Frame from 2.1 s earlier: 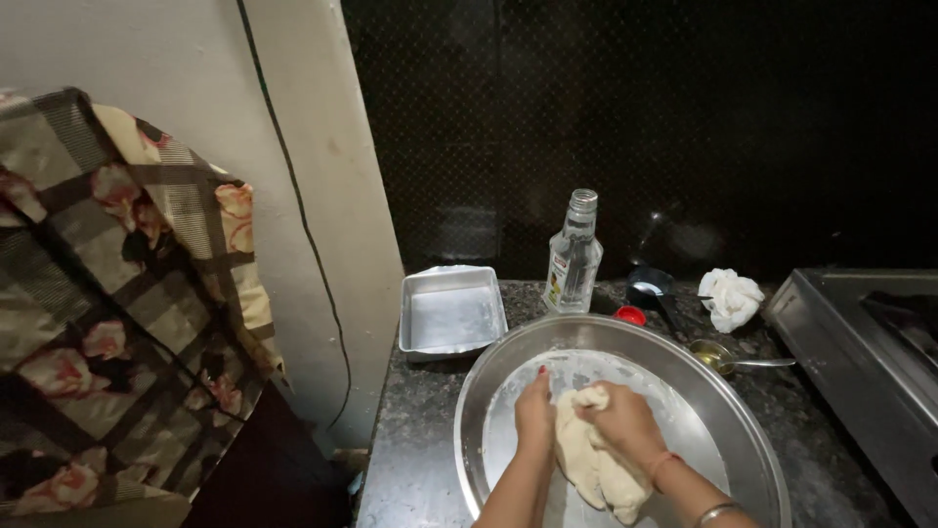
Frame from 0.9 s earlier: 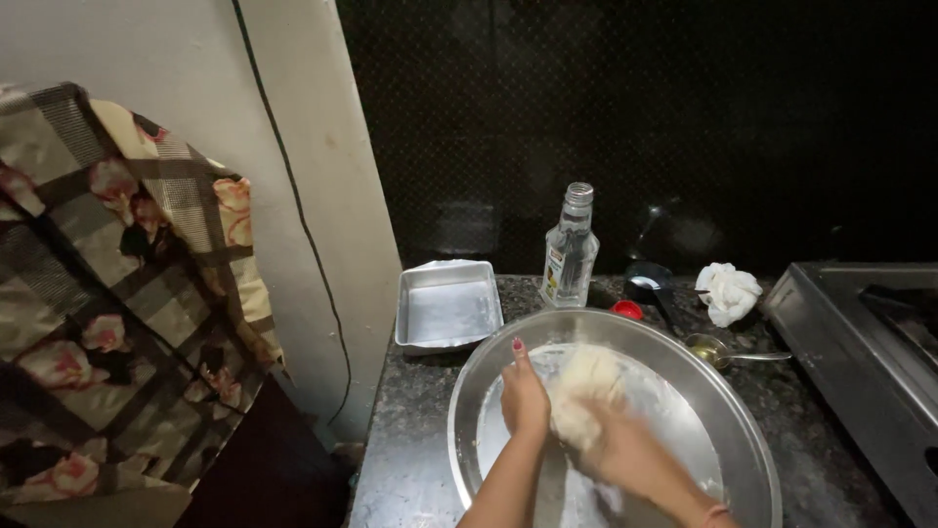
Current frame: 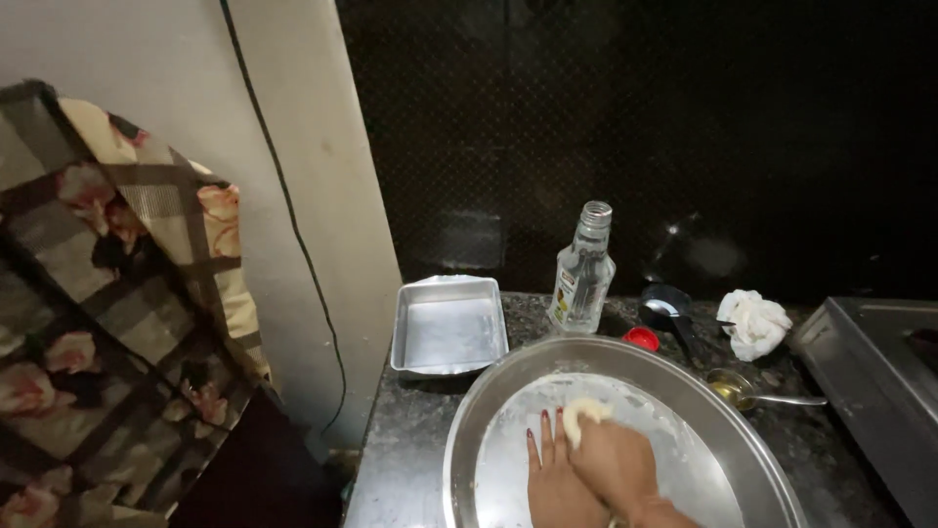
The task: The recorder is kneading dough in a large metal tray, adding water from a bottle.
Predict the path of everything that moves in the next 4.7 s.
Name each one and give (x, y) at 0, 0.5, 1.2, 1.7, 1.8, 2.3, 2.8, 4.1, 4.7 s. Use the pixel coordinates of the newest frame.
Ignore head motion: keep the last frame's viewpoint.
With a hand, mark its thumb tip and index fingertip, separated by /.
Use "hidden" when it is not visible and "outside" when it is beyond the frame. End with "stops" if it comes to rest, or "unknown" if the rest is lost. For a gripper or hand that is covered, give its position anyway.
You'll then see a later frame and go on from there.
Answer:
pale lump of dough: (583, 422) (591, 430) (600, 440) (600, 458) (601, 461) (604, 475) (622, 480) (596, 479) (612, 490)
left hand: (613, 477)/(574, 422) (613, 491)/(562, 440) (597, 463)/(577, 428) (635, 515)/(569, 425) (621, 501)/(569, 423) (600, 420)/(577, 381) (615, 444)/(601, 452) (581, 487)/(566, 485) (635, 466)/(571, 461)
right hand: (578, 438)/(584, 434) (579, 438)/(586, 419) (594, 465)/(610, 414) (593, 400)/(602, 395) (588, 409)/(598, 393) (618, 460)/(649, 412) (625, 423)/(631, 418) (584, 415)/(600, 421) (629, 513)/(650, 467)

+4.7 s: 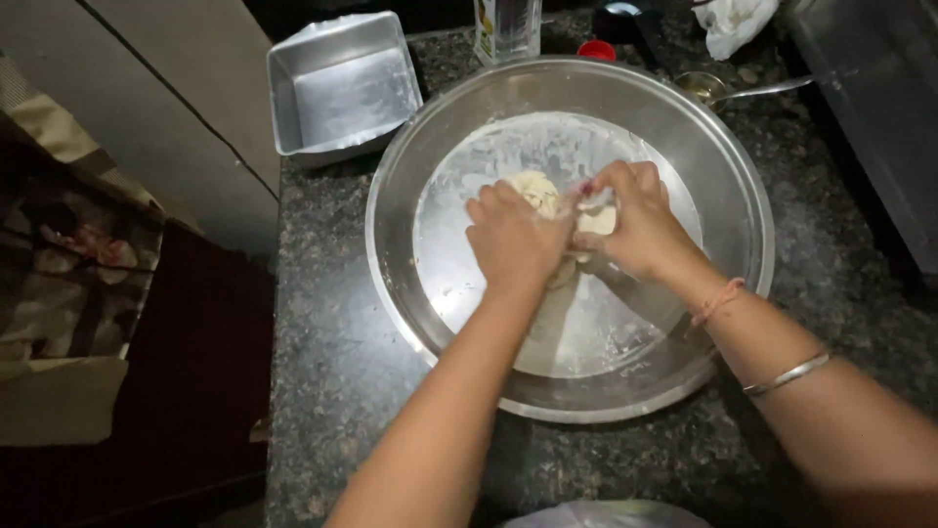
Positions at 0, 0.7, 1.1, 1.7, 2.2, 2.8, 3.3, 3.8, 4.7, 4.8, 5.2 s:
pale lump of dough: (557, 223) (560, 219) (553, 224) (552, 239) (548, 219) (544, 216) (545, 212) (581, 40) (580, 260) (574, 255) (567, 252)
left hand: (579, 189)/(511, 206) (542, 190)/(529, 230) (526, 147)/(517, 197) (548, 180)/(532, 214) (515, 155)/(522, 210) (555, 163)/(522, 185) (540, 190)/(525, 236) (501, 68)/(529, 125) (567, 213)/(527, 199) (541, 178)/(538, 194) (548, 196)/(502, 174)
right hand: (576, 242)/(598, 189) (536, 139)/(560, 150) (585, 270)/(572, 209) (563, 188)/(565, 173) (560, 216)/(561, 155) (564, 191)/(562, 184) (545, 152)/(550, 152) (642, 67)/(641, 19) (584, 229)/(569, 189) (572, 206)/(564, 171) (551, 191)/(539, 172)

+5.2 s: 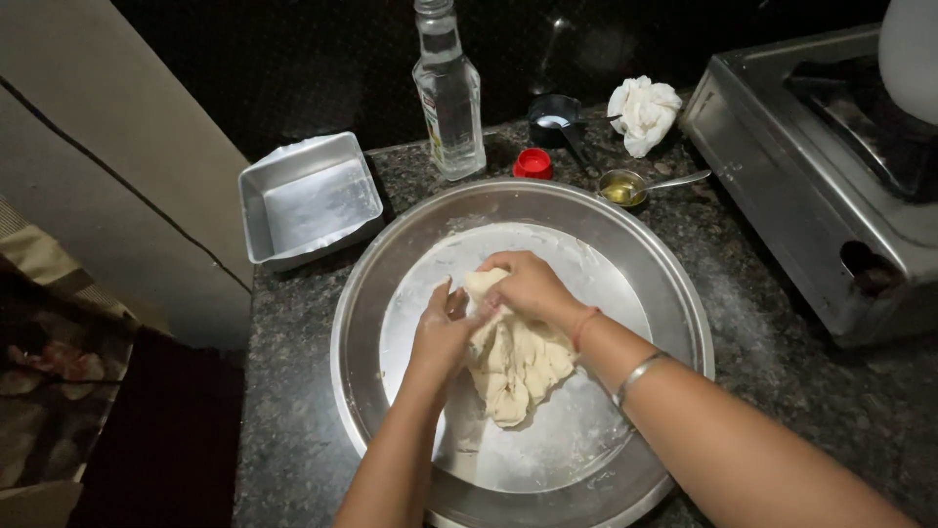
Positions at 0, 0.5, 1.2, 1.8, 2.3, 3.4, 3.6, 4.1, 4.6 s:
pale lump of dough: (513, 352) (515, 369) (536, 352) (537, 364) (517, 367) (524, 319) (520, 326) (528, 312) (529, 322)
left hand: (488, 303)/(450, 281) (462, 292)/(487, 305) (513, 306)/(494, 315) (496, 312)/(466, 322) (514, 323)/(479, 302) (547, 346)/(483, 266) (540, 342)/(484, 279) (520, 318)/(487, 290) (531, 330)/(483, 287)
right hand: (492, 297)/(481, 278) (499, 339)/(498, 281) (519, 294)/(526, 289) (538, 315)/(529, 309) (524, 381)/(505, 313) (511, 306)/(543, 227) (500, 320)/(487, 264) (504, 252)/(514, 255) (531, 308)/(536, 299)

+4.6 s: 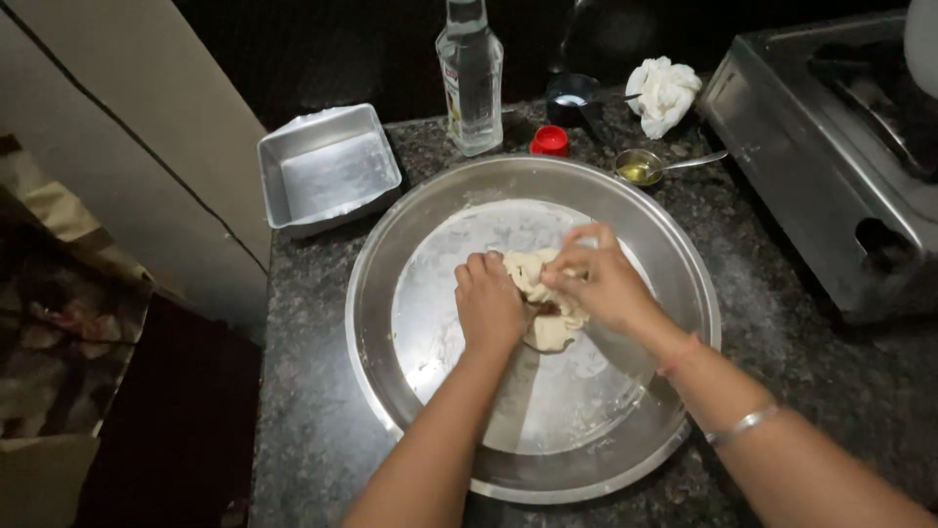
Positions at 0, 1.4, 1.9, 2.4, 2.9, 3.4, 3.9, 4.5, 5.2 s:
pale lump of dough: (542, 298) (534, 311) (522, 293) (538, 297) (524, 307) (528, 269) (525, 295) (533, 257) (527, 262)
left hand: (543, 306)/(498, 262) (538, 308)/(516, 266) (510, 270)/(494, 270) (515, 331)/(501, 277) (519, 327)/(496, 292) (548, 226)/(495, 244) (514, 330)/(490, 252) (513, 242)/(496, 244) (509, 266)/(499, 258)
right hand: (546, 283)/(550, 276) (553, 305)/(551, 286) (530, 271)/(526, 258) (549, 280)/(536, 268) (531, 310)/(520, 267) (557, 234)/(532, 239) (529, 296)/(518, 248) (539, 234)/(539, 224) (554, 248)/(546, 237)

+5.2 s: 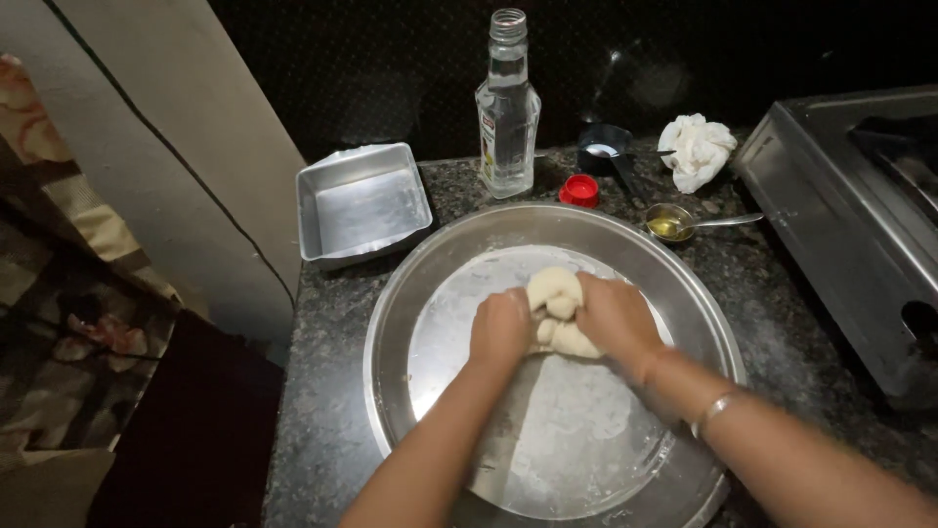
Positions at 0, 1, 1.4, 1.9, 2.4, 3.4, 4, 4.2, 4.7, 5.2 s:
pale lump of dough: (557, 314) (567, 342) (558, 344) (554, 327) (569, 348) (547, 324) (547, 337) (531, 337) (542, 326) (542, 369)
left hand: (538, 316)/(527, 307) (533, 291)/(548, 302) (550, 308)/(537, 310) (550, 331)/(536, 352) (592, 412)/(515, 298) (589, 390)/(515, 311) (589, 375)/(509, 296) (576, 376)/(535, 310) (584, 387)/(510, 312) (469, 301)/(491, 288)
right hand: (585, 303)/(577, 290) (587, 331)/(551, 310) (575, 351)/(552, 308) (556, 283)/(555, 274) (581, 305)/(570, 304) (512, 245)/(533, 249) (558, 346)/(568, 285) (531, 358)/(512, 294) (507, 257)/(529, 263) (559, 383)/(552, 338)

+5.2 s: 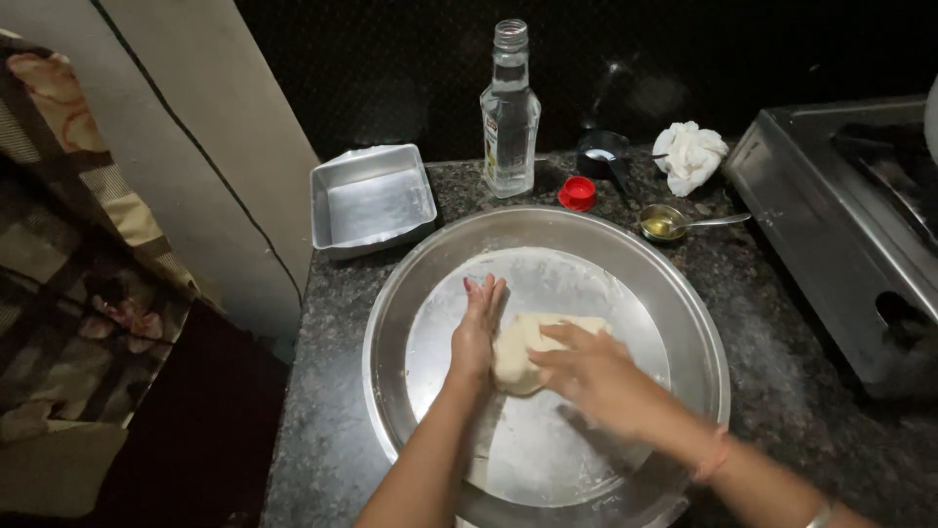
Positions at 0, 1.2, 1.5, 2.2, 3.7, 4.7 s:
pale lump of dough: (536, 352) (532, 320) (526, 325) (523, 333) (533, 365) (521, 355)
left hand: (469, 288)/(491, 278) (555, 392)/(506, 324) (577, 403)/(492, 306) (550, 374)/(497, 302) (552, 360)/(531, 328) (508, 300)/(514, 295)
right hand: (551, 363)/(546, 322) (522, 246)/(527, 247) (508, 296)/(522, 270) (537, 332)/(526, 303) (548, 352)/(527, 320) (536, 327)/(540, 307)

